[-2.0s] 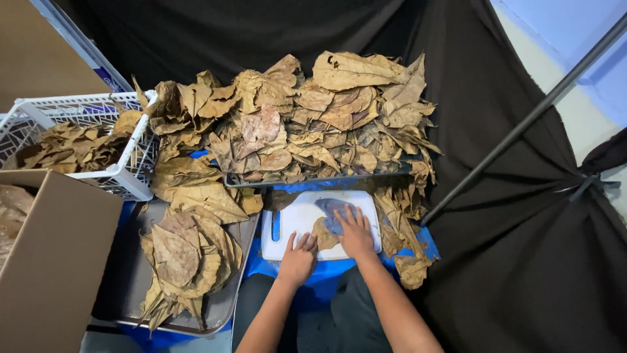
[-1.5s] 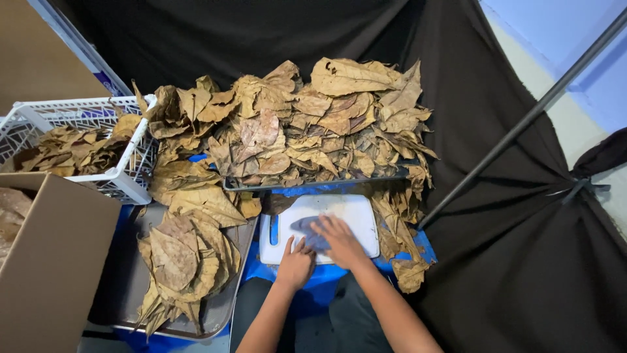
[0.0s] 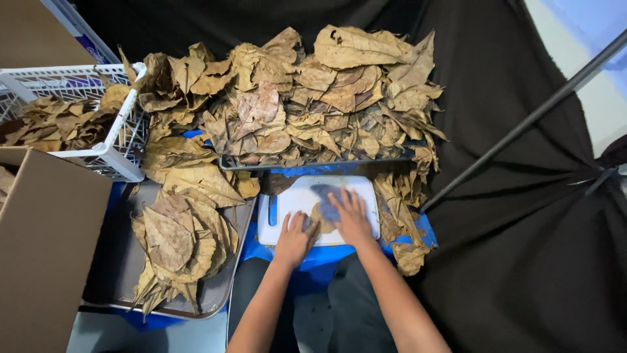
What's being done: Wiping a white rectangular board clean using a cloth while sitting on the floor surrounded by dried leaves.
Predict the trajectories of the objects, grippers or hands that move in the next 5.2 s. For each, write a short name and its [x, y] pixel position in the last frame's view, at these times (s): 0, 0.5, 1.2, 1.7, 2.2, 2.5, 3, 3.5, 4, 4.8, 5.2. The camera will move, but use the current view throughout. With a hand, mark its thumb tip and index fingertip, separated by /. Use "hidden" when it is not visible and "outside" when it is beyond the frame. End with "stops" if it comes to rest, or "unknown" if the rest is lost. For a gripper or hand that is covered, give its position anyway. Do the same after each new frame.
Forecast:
blue-grey cloth: [329, 200] [338, 191] [333, 197] [364, 196] [364, 196] [364, 196] [364, 196] [364, 196] [364, 196] [364, 196] [357, 193]
left hand: [317, 237]/[316, 223] [313, 235]/[311, 213] [316, 233]/[308, 212] [310, 228]/[301, 208] [314, 229]/[303, 211] [319, 234]/[307, 214] [312, 235]/[306, 219] [306, 231]/[299, 205] [313, 227]/[303, 205] [314, 229]/[311, 213] [318, 231]/[308, 210]
right hand: [337, 223]/[331, 194] [343, 216]/[341, 190] [339, 225]/[334, 197] [323, 233]/[327, 208] [331, 225]/[338, 198] [335, 223]/[326, 197] [325, 221]/[318, 196] [307, 243]/[310, 220] [317, 218]/[317, 207] [331, 220]/[315, 201] [343, 204]/[362, 185]

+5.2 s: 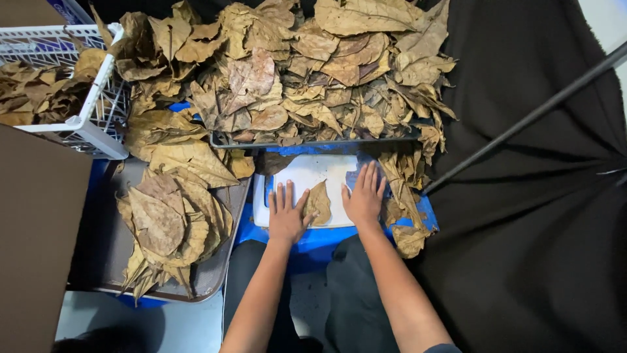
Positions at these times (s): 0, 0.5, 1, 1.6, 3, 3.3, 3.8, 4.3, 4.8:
blue-grey cloth: [363, 176] [305, 198] [329, 181] [331, 181] [311, 206] [317, 190] [315, 195] [330, 182] [308, 206]
small tan dried leaf: [317, 204] [322, 202] [326, 200] [327, 200] [324, 192] [319, 209] [317, 210] [323, 205] [326, 190]
right hand: [344, 185]/[364, 166] [312, 222]/[303, 199] [333, 198]/[334, 178] [335, 200]/[336, 179] [311, 230]/[307, 198] [325, 205]/[324, 183] [322, 209]/[321, 183] [332, 196]/[339, 176] [311, 227]/[309, 199]

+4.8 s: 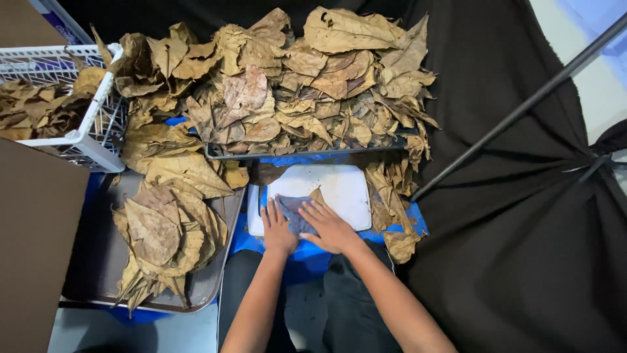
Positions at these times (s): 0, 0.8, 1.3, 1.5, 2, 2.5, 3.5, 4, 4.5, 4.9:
blue-grey cloth: [297, 213] [310, 196] [307, 196] [321, 190] [303, 212] [316, 192] [301, 208] [310, 197] [300, 219] [306, 212]
small tan dried leaf: [316, 200] [312, 219] [313, 220] [314, 215] [314, 215] [313, 216] [312, 218] [311, 219] hidden hidden
right hand: [302, 237]/[299, 209] [317, 210]/[317, 192] [314, 213]/[314, 194] [327, 205]/[330, 188] [307, 232]/[303, 202] [323, 208]/[320, 185] [313, 219]/[308, 194] [318, 213]/[314, 192] [304, 234]/[298, 207] [317, 210]/[317, 207]

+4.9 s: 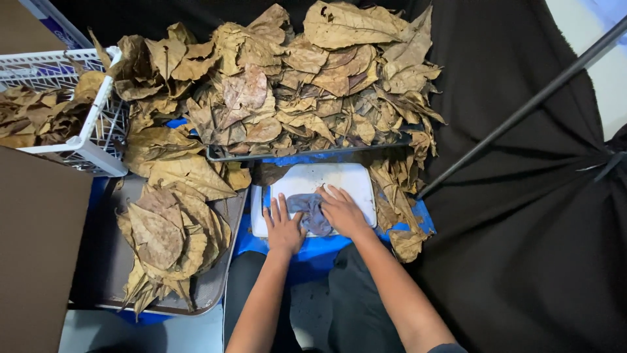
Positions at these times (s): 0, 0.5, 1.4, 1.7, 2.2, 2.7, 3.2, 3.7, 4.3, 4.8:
blue-grey cloth: [311, 212] [311, 205] [301, 212] [315, 195] [304, 212] [323, 190] [301, 215] [324, 190] [312, 200] [307, 212]
small tan dried leaf: hidden hidden hidden [317, 216] [317, 216] [318, 216] [320, 197] [318, 215] [317, 219] hidden
right hand: [321, 209]/[322, 206] [312, 230]/[314, 198] [307, 235]/[304, 206] [329, 212]/[323, 189] [312, 228]/[311, 198] [333, 208]/[332, 185] [306, 238]/[304, 205] [333, 203]/[335, 182] [322, 215]/[328, 201] [317, 224]/[318, 197]

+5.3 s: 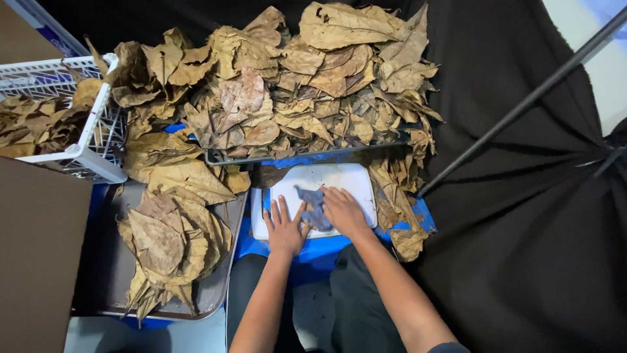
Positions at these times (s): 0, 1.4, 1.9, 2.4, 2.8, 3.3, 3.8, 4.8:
blue-grey cloth: [315, 207] [315, 198] [310, 201] [320, 190] [304, 213] [325, 189] [298, 216] [310, 209]
left hand: [309, 224]/[303, 204] [310, 224]/[302, 206] [309, 225]/[299, 209] [310, 224]/[303, 203] [306, 231]/[299, 217] [310, 226]/[303, 204] [296, 232]/[291, 221] [306, 228]/[300, 209]
right hand: [322, 205]/[324, 198] [330, 218]/[317, 194] [315, 223]/[312, 192] [334, 211]/[326, 188] [314, 232]/[309, 200] [337, 208]/[336, 188] [307, 243]/[301, 203] [311, 230]/[310, 204]

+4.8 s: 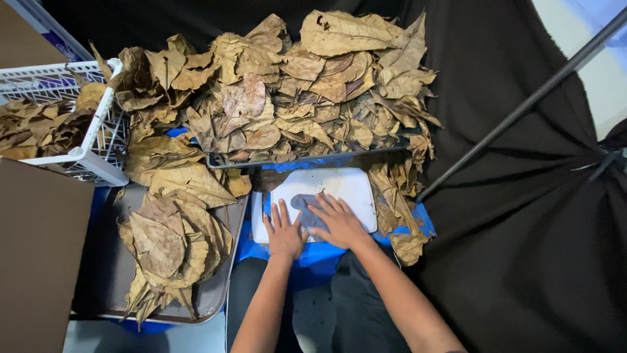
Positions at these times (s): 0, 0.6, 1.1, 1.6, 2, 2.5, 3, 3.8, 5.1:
blue-grey cloth: [311, 211] [317, 205] [318, 201] [307, 214] [323, 192] [296, 217] [323, 189] [326, 188] [304, 215]
small tan dried leaf: hidden [316, 222] [319, 222] [319, 220] [319, 218] [319, 201] [318, 218] [318, 219] hidden
left hand: [307, 230]/[300, 212] [311, 228]/[304, 207] [312, 228]/[305, 207] [307, 230]/[300, 214] [310, 228]/[303, 207] [305, 234]/[296, 216] [310, 228]/[304, 206] [311, 228]/[303, 207] [304, 235]/[291, 227]
right hand: [311, 232]/[311, 207] [326, 212]/[333, 197] [332, 211]/[329, 193] [314, 228]/[317, 200] [334, 210]/[338, 194] [307, 244]/[303, 210] [336, 207]/[336, 189] [335, 205]/[336, 190] [309, 241]/[307, 210]

